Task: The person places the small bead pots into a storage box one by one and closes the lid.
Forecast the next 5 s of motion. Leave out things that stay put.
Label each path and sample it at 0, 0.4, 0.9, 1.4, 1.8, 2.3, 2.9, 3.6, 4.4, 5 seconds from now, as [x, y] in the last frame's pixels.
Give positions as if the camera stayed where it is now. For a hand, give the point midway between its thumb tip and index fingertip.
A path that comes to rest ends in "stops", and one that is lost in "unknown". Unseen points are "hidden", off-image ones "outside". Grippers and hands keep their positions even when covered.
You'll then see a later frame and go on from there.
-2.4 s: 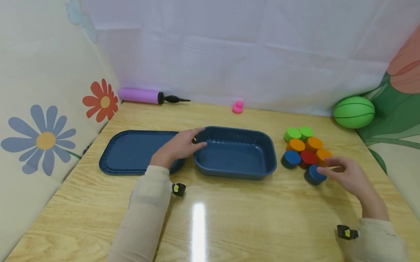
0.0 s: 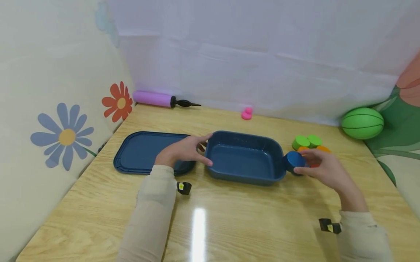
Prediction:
blue bead pot: [294, 162] [284, 159] [275, 156] [266, 155] [258, 154] [247, 154] [230, 153] [221, 150] stops
right hand: [281, 160] [270, 157] [262, 155] [253, 154] [245, 153] [234, 153] [218, 152] [208, 148] [207, 146] [210, 145]

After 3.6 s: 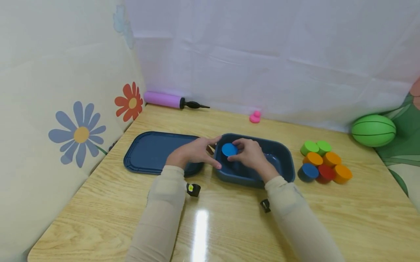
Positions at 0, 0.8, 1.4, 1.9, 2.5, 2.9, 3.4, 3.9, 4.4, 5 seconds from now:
right hand: [217, 150] [215, 148] [218, 147] [245, 145] [289, 161] [298, 167] [298, 171] [297, 170] [292, 170] [292, 169]

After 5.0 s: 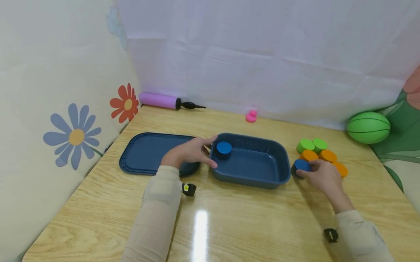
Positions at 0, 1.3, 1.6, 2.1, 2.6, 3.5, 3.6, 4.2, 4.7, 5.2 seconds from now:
blue bead pot: [301, 168] [295, 152] [286, 150] [276, 150] [268, 149] [252, 150] [251, 150] [245, 151] [243, 152] [241, 152]
right hand: [288, 167] [281, 151] [272, 149] [264, 149] [256, 148] [240, 149] [238, 149] [233, 150] [231, 151] [229, 150]

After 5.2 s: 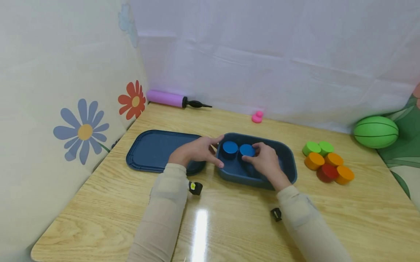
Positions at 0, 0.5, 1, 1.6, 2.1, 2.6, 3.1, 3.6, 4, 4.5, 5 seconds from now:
right hand: [234, 150] [233, 150] [233, 150] [234, 150] [239, 151] [260, 150] [295, 156] [314, 166] [316, 169] stops

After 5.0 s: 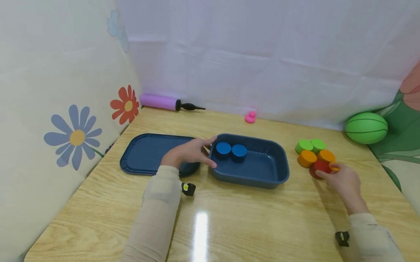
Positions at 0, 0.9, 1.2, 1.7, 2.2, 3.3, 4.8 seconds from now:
red bead pot: [320, 170] [318, 170] [318, 170] [318, 171] [317, 168] [277, 152] [256, 153]
right hand: [309, 168] [306, 169] [306, 169] [307, 169] [304, 166] [264, 152] [243, 152]

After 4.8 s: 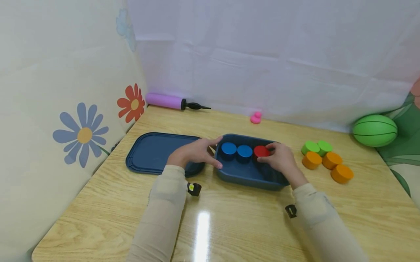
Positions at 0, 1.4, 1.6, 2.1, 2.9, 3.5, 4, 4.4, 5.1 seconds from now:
right hand: [248, 153] [250, 149] [255, 149] [271, 148] [301, 158] [321, 165] [333, 170] [335, 171] [331, 170]

